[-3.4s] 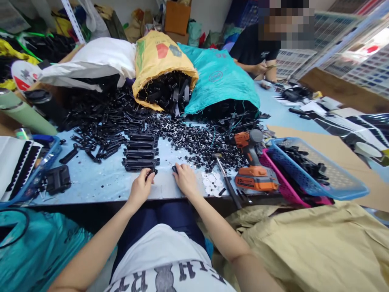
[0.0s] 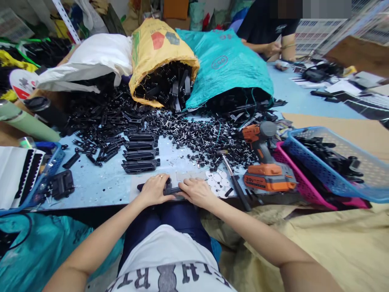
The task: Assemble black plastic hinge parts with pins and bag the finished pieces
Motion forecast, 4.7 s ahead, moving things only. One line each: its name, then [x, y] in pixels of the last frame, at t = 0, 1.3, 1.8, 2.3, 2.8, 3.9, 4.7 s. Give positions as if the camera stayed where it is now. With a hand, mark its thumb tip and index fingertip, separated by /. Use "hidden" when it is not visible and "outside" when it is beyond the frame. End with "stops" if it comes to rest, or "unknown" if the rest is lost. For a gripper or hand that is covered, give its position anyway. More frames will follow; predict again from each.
black plastic hinge bar: [157, 189] [164, 182] [162, 183] [163, 182] [159, 183] [159, 185] [156, 182]
black forked plastic hinge arm: [176, 191] [194, 186] stops
small black hinge pin: hidden [188, 154] [180, 177] [179, 179] [165, 180] [148, 179] hidden
left hand: [176, 198]/[171, 180] [145, 180]/[147, 179] [142, 180]/[148, 181] [142, 181]/[149, 182] [142, 178]/[146, 180] [148, 182]/[150, 177] [150, 190]/[149, 197]
right hand: [179, 193]/[182, 187] [187, 154]/[186, 155] [181, 177]/[178, 177] [180, 182]/[178, 180] [166, 184]/[164, 182] [153, 190]/[145, 181] [148, 189]/[139, 178]

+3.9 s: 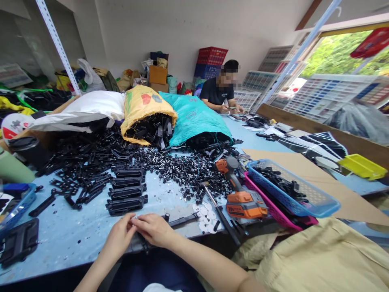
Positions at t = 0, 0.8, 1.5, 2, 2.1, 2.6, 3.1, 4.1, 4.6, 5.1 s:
black plastic hinge bar: [146, 225] [141, 224] [146, 223] [144, 224] [144, 225] [145, 223] [148, 234] [156, 283] [113, 226] [122, 222]
black forked plastic hinge arm: [183, 220] [183, 220] [183, 220] [167, 219] [167, 220] [165, 220] [165, 229] outside hidden hidden
left hand: [134, 223]/[135, 216] [135, 235]/[132, 245] [146, 229]/[144, 221] [159, 231]/[157, 216] [158, 230]/[157, 215] [157, 230]/[157, 216] [144, 222]/[147, 224] outside/[157, 255] [140, 216]/[136, 199] [141, 177]/[135, 171]
right hand: [139, 233]/[131, 221] [133, 233]/[123, 219] [154, 231]/[147, 219] [163, 232]/[156, 220] [163, 229]/[157, 219] [164, 231]/[157, 217] [167, 235]/[174, 222] [146, 244]/[139, 227] [224, 177]/[232, 171] [216, 174]/[222, 178]

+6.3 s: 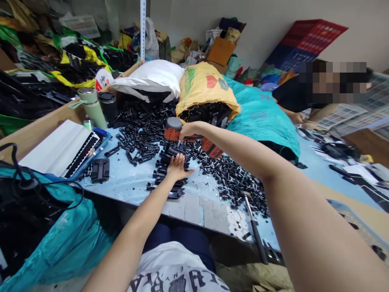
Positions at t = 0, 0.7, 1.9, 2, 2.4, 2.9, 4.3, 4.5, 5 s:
orange and grey cordless drill: [190, 134] [182, 138] [179, 164] [179, 167] [175, 173] [213, 146] [215, 172] [213, 174] [216, 174]
left hand: [193, 170]/[184, 157] [193, 173]/[184, 157] [190, 187]/[181, 170] [190, 186]/[183, 170] [188, 186]/[181, 172] [180, 163]/[178, 154] [181, 200]/[177, 178] [178, 200]/[177, 180] [180, 197]/[176, 177]
right hand: [180, 143]/[182, 139] [175, 148]/[177, 145] [172, 176]/[173, 172] [171, 179]/[173, 174] [170, 187]/[171, 183] [203, 151]/[203, 149] [205, 181]/[204, 178] [203, 184]/[203, 181] [205, 183]/[206, 179]

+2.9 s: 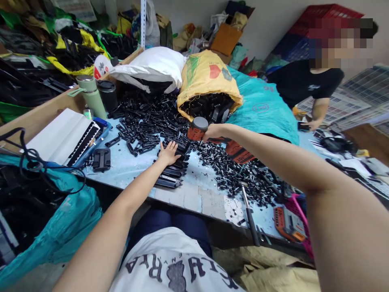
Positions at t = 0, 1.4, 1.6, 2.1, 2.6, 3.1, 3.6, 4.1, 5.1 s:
orange and grey cordless drill: [214, 136] [215, 164] [213, 165] [216, 164] [216, 172] [234, 195] [290, 196] [289, 195] [293, 198]
black plastic hinge bar: [164, 183] [164, 183] [164, 183] [164, 183] [164, 183] [164, 183] [164, 183] [182, 188] [181, 189]
left hand: [181, 154]/[179, 145] [182, 189]/[178, 168] [179, 189]/[177, 170] [180, 186]/[177, 168] [179, 188]/[177, 169] [179, 186]/[177, 168] [180, 186]/[178, 168] [158, 180]/[154, 179] [159, 181]/[156, 176]
right hand: [204, 142]/[204, 140] [205, 170]/[205, 168] [204, 173]/[204, 170] [206, 172]/[206, 168] [204, 180]/[204, 175] [219, 199]/[212, 187] [271, 184]/[273, 186] [274, 191]/[286, 195] [274, 190]/[284, 195]

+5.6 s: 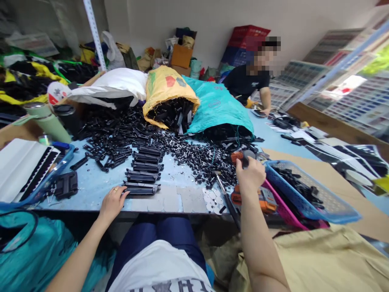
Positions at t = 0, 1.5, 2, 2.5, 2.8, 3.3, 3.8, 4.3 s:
orange and grey cordless drill: [249, 172] [232, 155] stops
black plastic hinge bar: [140, 191] [141, 182] [141, 182] [141, 182] [141, 182] [141, 182] [141, 182] [131, 204]
bunch of assembled black hinges: [145, 168] [145, 168] [145, 168] [145, 168] [145, 168] [144, 170] [144, 171] [146, 182]

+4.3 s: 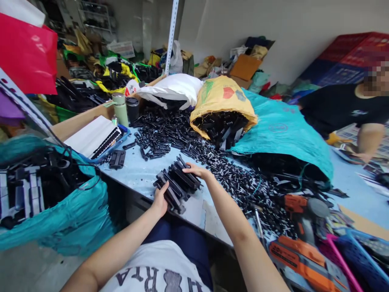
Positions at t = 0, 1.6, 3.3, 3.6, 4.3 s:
bunch of assembled black hinges: [178, 183] [34, 179] [42, 180] [42, 180] hidden
left hand: [169, 182]/[169, 182] outside unknown

